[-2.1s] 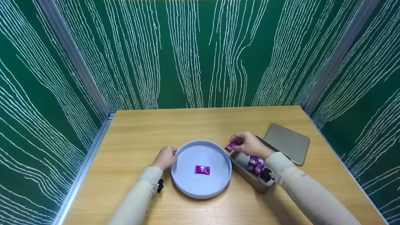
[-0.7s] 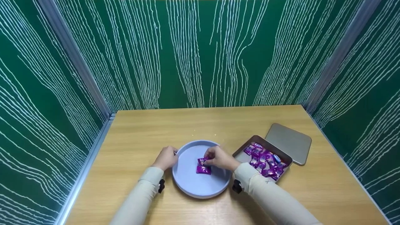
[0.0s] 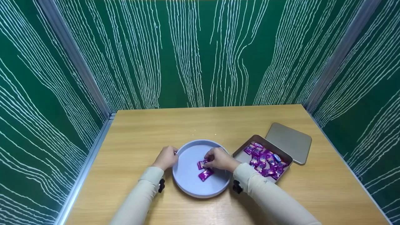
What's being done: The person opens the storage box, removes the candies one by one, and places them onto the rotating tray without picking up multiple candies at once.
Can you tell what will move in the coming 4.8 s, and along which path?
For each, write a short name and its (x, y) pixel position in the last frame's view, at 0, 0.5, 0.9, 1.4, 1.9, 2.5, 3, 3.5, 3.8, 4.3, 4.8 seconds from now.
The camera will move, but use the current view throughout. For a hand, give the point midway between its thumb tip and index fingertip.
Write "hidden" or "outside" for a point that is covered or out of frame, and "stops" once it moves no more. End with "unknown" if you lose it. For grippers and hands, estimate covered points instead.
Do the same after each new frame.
purple wrapped candy: (254, 161) (254, 161) (254, 161) (254, 161) (254, 161) (254, 161) (254, 161) (255, 161) (256, 156) (250, 147) (236, 152)
right hand: (213, 162) (221, 154) (235, 147) (250, 149) (258, 154) (260, 158) (260, 160) (260, 161) (261, 158) (257, 148) (244, 151)

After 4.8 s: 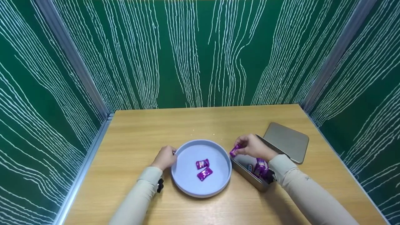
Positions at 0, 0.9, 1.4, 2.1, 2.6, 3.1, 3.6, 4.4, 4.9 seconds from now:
purple wrapped candy: (234, 151) (215, 163) (211, 168) stops
right hand: (243, 150) (223, 163) (219, 166) (218, 162) (231, 149) (244, 148) (254, 154) (257, 166) (257, 166)

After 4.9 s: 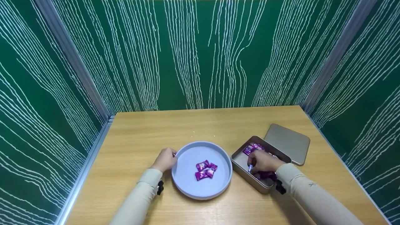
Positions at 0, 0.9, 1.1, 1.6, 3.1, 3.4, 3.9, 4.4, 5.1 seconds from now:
blue, white and red wrapped candy: (251, 168) (249, 155) (245, 153) (231, 158) (206, 178) (208, 183) stops
right hand: (258, 168) (256, 155) (252, 154) (238, 159) (215, 176) (215, 176) (230, 163) (249, 157) (257, 170)

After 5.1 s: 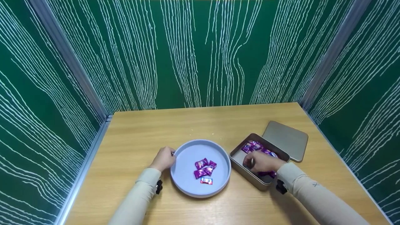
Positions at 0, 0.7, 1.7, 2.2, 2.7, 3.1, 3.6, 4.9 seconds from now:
purple wrapped candy: hidden hidden (256, 171) (253, 165) (246, 150) (232, 151) (212, 159) (212, 181)
right hand: (256, 167) (258, 169) (262, 170) (262, 163) (256, 150) (242, 149) (223, 157) (225, 155)

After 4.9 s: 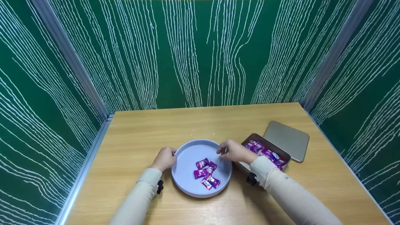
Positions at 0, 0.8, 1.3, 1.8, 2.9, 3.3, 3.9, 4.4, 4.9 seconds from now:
purple wrapped candy: (260, 160) (260, 160) (260, 160) (260, 160) (256, 159) (254, 154) (236, 148) (217, 155) (206, 162)
right hand: (226, 155) (250, 145) (261, 149) (267, 157) (264, 160) (262, 153) (244, 147) (226, 153) (216, 159)

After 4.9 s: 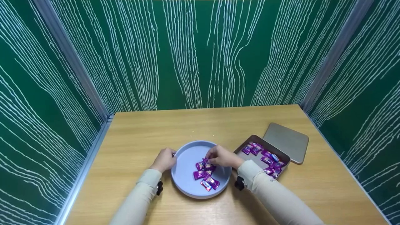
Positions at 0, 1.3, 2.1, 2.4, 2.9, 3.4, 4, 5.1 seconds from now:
purple wrapped candy: (247, 150) (247, 150) (247, 150) (247, 150) (249, 153) (250, 154) (249, 157) (225, 156)
right hand: (216, 160) (238, 149) (256, 148) (255, 149) (256, 153) (257, 153) (258, 155) (235, 154)

